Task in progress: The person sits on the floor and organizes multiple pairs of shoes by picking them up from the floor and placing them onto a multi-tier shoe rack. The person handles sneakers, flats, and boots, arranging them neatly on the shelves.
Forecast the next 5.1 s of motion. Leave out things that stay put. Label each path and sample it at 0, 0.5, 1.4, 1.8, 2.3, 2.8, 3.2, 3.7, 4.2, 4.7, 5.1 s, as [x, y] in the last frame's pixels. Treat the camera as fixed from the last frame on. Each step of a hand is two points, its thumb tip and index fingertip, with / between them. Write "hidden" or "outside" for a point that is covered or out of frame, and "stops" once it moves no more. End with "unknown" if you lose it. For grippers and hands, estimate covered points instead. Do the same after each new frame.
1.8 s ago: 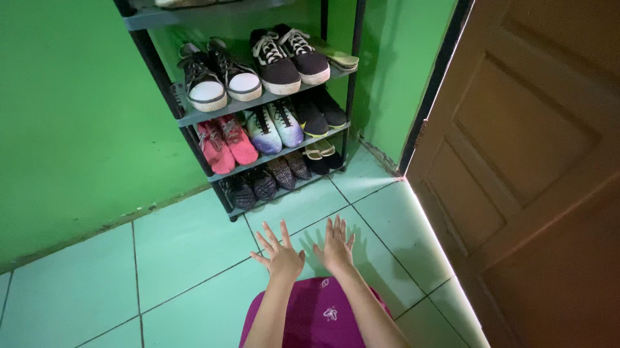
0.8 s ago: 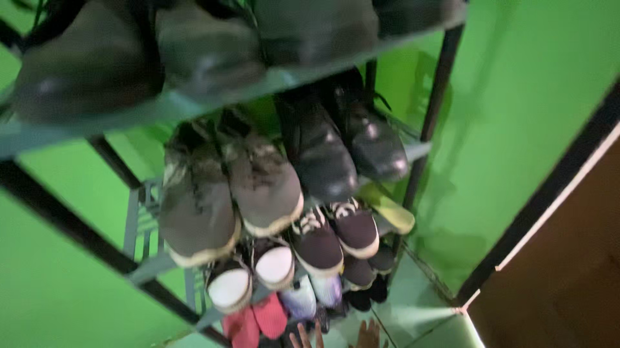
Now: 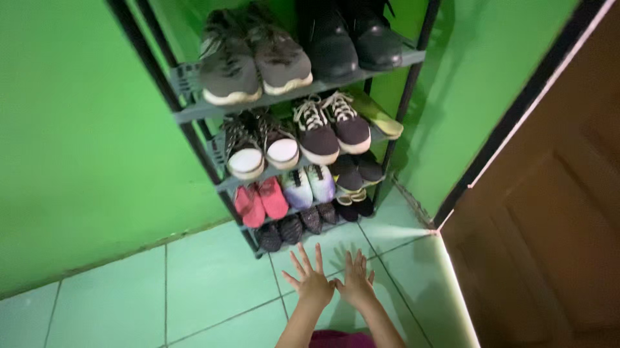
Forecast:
gray sneaker with white sole: [229, 60] [229, 60] [229, 60] [229, 60] [241, 76] [244, 61] [256, 56] stops
gray sneaker with white sole: [279, 52] [279, 52] [279, 52] [279, 52] [297, 45] [301, 61] outside stops
shiny black dress shoe: [329, 41] [329, 41] [329, 41] [329, 41] [329, 41] [329, 41] [364, 8] outside outside stops
shiny black dress shoe: [375, 35] [375, 35] [375, 35] [375, 35] [375, 35] [375, 35] [375, 35] [375, 35] [375, 35] outside outside
left hand: [336, 282]/[315, 245] [338, 289]/[313, 254] [303, 242]/[302, 256] [272, 219]/[272, 224] [281, 225]/[273, 229] [273, 217]/[270, 226] [319, 243]/[278, 242] [318, 246]/[283, 244] [323, 253]/[281, 243] [321, 265]/[280, 234] [319, 275]/[278, 244]
right hand: [334, 282]/[350, 252] [338, 288]/[358, 262] [343, 240]/[349, 228] [323, 201]/[335, 189] [325, 207]/[341, 193] [336, 202]/[345, 200] [367, 176]/[378, 169] [367, 193]/[375, 176] [369, 186]/[383, 187] [405, 180]/[416, 172] [401, 181]/[415, 170]

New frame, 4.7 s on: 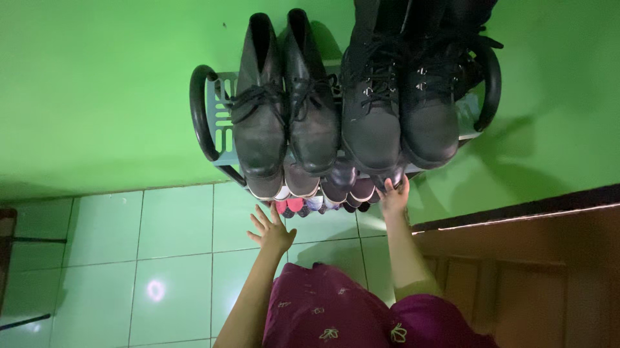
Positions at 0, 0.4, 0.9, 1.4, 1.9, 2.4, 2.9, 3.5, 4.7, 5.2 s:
shiny black dress shoe: [388, 178] [382, 190] [377, 223] stops
left hand: [296, 232]/[271, 202] [292, 240]/[267, 210] [280, 256]/[251, 224] [254, 342]/[210, 303] outside outside outside outside outside [257, 300]/[226, 269]
right hand: [387, 178]/[401, 170] [383, 180]/[400, 170] [367, 192]/[387, 184] [316, 269]/[334, 235] outside/[255, 307] outside outside outside outside/[281, 314] [313, 252]/[331, 228]

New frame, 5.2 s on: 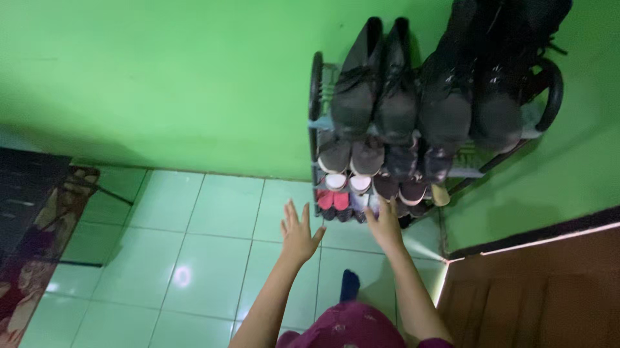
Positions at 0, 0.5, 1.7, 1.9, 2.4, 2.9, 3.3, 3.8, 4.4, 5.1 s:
black leather ankle boot: [356, 82] [356, 82] [326, 119] stops
black leather ankle boot: [396, 85] [396, 85] [360, 121] stops
tall black lace-up boot: [448, 79] [448, 79] [448, 79] [448, 79] [448, 79] [430, 125] [419, 122] [411, 119] stops
tall black lace-up boot: [506, 77] [506, 77] [506, 77] [506, 77] [506, 77] [506, 77] [506, 77] [506, 77] [466, 131] [458, 123]
left hand: [325, 229]/[306, 204] [333, 169]/[321, 163] [319, 159]/[306, 156] [317, 159]/[304, 156] [327, 179]/[307, 175] [341, 187]/[321, 178] [341, 190]/[323, 181] [338, 194]/[320, 184] [345, 195]/[326, 185] [336, 202]/[316, 190]
right hand: [366, 209]/[381, 195] [386, 171]/[382, 172] [365, 166]/[363, 162] [362, 167]/[358, 163] [407, 180]/[411, 180] [418, 174]/[427, 172] [411, 173]/[419, 171] [449, 186]/[464, 197] [451, 182]/[465, 183] [446, 197]/[451, 195]

